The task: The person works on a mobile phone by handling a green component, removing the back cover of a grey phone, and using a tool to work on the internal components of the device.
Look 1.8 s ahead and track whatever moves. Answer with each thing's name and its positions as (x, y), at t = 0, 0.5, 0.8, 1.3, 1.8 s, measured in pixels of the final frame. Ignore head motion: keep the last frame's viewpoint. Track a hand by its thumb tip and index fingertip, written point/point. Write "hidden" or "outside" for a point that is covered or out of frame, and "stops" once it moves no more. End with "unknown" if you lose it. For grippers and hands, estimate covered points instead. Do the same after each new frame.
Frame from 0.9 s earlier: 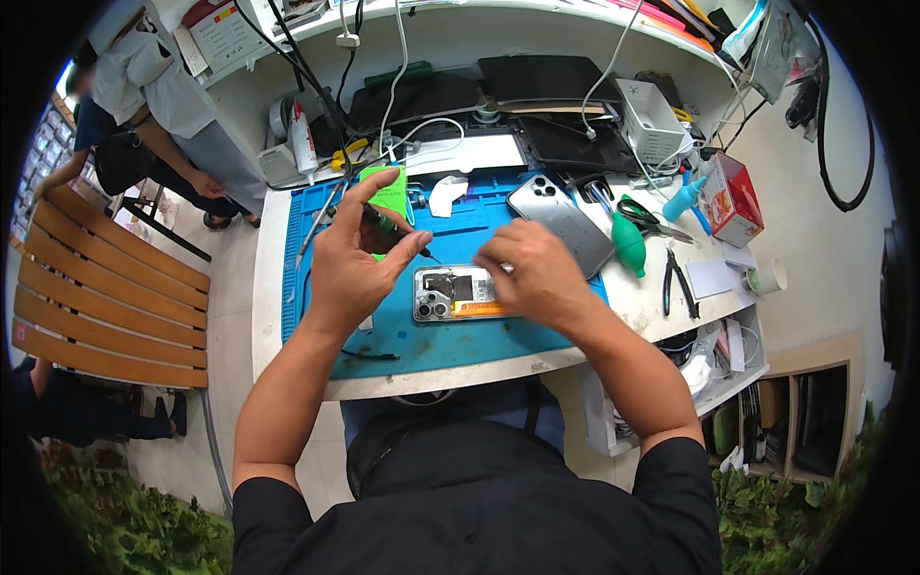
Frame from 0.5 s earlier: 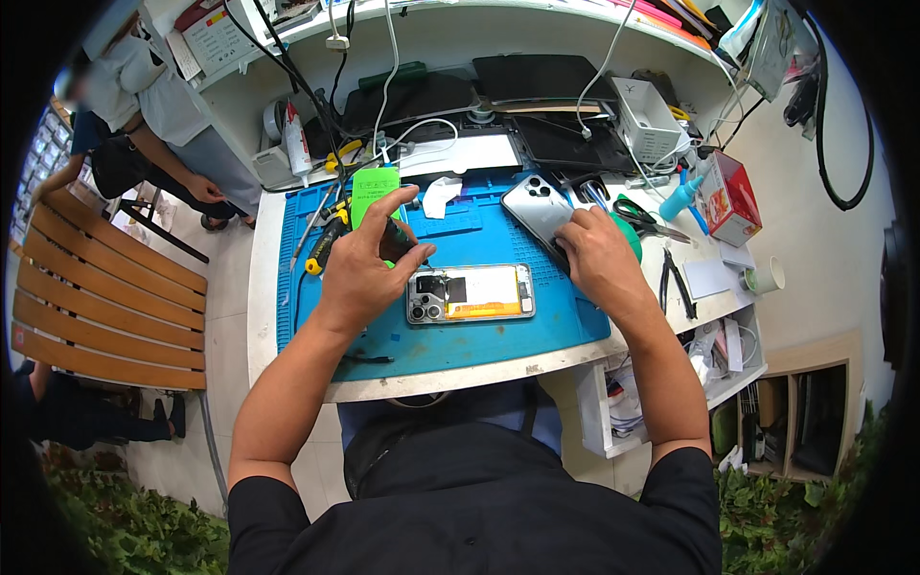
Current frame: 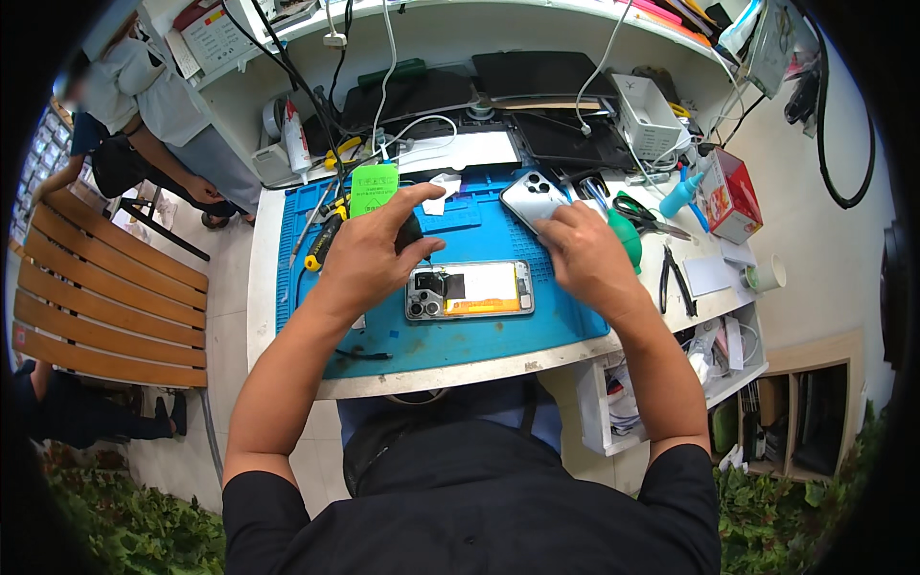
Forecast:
dark green-and-black precision screwdriver: (408, 234) (422, 229) (428, 231) (418, 227) (417, 234)
left hand: (431, 250)/(441, 189) (439, 252)/(459, 197) (438, 251)/(465, 195) (441, 248)/(458, 189) (427, 258)/(445, 187)
right hand: (554, 245)/(538, 228) (473, 299)/(457, 274) (478, 287)/(451, 271) (478, 288)/(451, 269) (477, 280)/(453, 263)

